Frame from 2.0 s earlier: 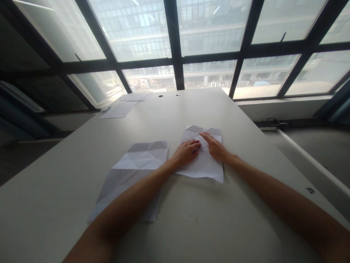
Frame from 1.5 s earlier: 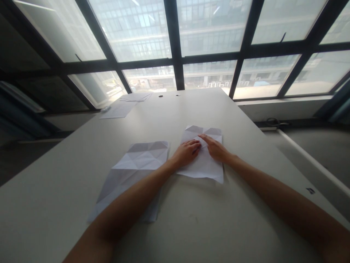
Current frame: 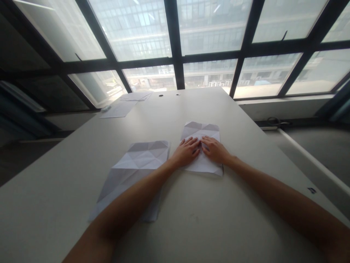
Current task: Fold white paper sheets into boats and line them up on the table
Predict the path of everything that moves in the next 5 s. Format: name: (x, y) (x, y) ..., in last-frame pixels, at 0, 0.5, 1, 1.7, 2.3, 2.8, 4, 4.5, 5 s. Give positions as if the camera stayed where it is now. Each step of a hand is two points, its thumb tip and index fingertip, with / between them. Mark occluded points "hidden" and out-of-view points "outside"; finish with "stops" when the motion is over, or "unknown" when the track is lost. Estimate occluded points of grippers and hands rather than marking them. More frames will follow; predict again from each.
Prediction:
creased white paper sheet: (201, 148) (202, 145) (200, 144) (200, 144) (196, 138) (200, 142) (201, 149) stops
left hand: (199, 151)/(202, 141) (200, 150)/(198, 140) (195, 145)/(194, 136) (192, 142)/(192, 141) (177, 129)/(176, 134) (183, 135)/(185, 129) (201, 153)/(203, 143) (196, 148)/(193, 138) (199, 151)/(201, 140)
right hand: (203, 148)/(199, 140) (204, 146)/(202, 137) (205, 148)/(202, 137) (208, 140)/(207, 142) (212, 133)/(213, 128) (215, 134)/(215, 127) (207, 143)/(207, 135) (201, 149)/(198, 139) (202, 148)/(200, 138)

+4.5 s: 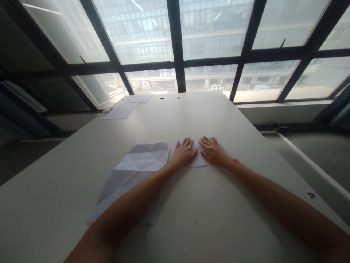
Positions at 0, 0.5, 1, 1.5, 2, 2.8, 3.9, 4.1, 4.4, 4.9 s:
creased white paper sheet: (197, 152) (200, 153) (200, 152) (201, 152) (201, 152) (201, 152) (202, 150) (202, 150) (199, 150) (190, 152)
left hand: (196, 150)/(193, 141) (199, 153)/(201, 143) unknown
right hand: (202, 151)/(199, 142) (202, 151)/(201, 141) (202, 153)/(200, 141) (207, 146)/(208, 138) (204, 149)/(204, 140) (207, 147)/(208, 139) (222, 130)/(215, 127) (221, 131)/(211, 129) (211, 138)/(200, 133) (194, 160)/(190, 149)

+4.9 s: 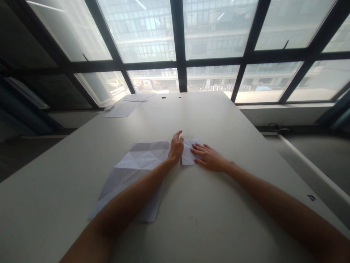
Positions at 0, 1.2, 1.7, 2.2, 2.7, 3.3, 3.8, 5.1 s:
creased white paper sheet: (190, 152) (198, 152) (198, 154) (198, 154) (198, 153) (198, 154) (198, 154) (194, 154)
left hand: (181, 136)/(183, 130) (200, 153)/(200, 142) (201, 159)/(205, 146) (202, 156)/(204, 144) (202, 158)/(204, 144) (202, 159)/(205, 146) (200, 154)/(203, 144) (193, 145)/(194, 130)
right hand: (195, 160)/(190, 149) (202, 151)/(198, 141) (204, 148)/(202, 140) (202, 159)/(200, 141) (202, 157)/(200, 141) (202, 154)/(201, 140) (202, 155)/(202, 141) (200, 155)/(195, 154)

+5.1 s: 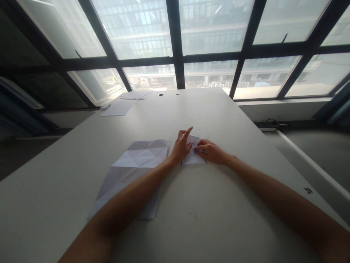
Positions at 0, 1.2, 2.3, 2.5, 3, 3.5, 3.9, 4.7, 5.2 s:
creased white paper sheet: (193, 151) (202, 149) (202, 149) (201, 149) (197, 151) (199, 150) stops
left hand: (191, 142)/(192, 127) (195, 148)/(201, 141) (201, 153)/(202, 142) (200, 151)/(201, 141) (193, 144)/(196, 139) (199, 149)/(199, 139) (199, 150)/(201, 142) (199, 150)/(198, 139) (199, 150)/(203, 143)
right hand: (199, 152)/(193, 151) (210, 137)/(212, 129) (208, 141)/(210, 133) (210, 139)/(209, 130) (200, 149)/(198, 152) (203, 146)/(200, 138) (209, 142)/(206, 137) (203, 147)/(198, 141) (207, 142)/(204, 137)

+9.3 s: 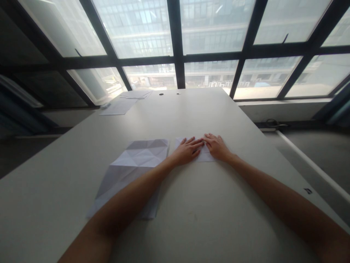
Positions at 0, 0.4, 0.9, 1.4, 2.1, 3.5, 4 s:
left hand: (200, 151)/(205, 143) (201, 150)/(201, 139) (197, 147)/(198, 139) (198, 148)/(200, 140) (200, 151)/(205, 144) (201, 152)/(204, 142) (201, 151)/(197, 139)
right hand: (207, 142)/(201, 138) (201, 149)/(201, 139) (203, 146)/(201, 139) (203, 147)/(199, 139) (201, 150)/(201, 138) (209, 144)/(201, 138) (201, 150)/(200, 139)

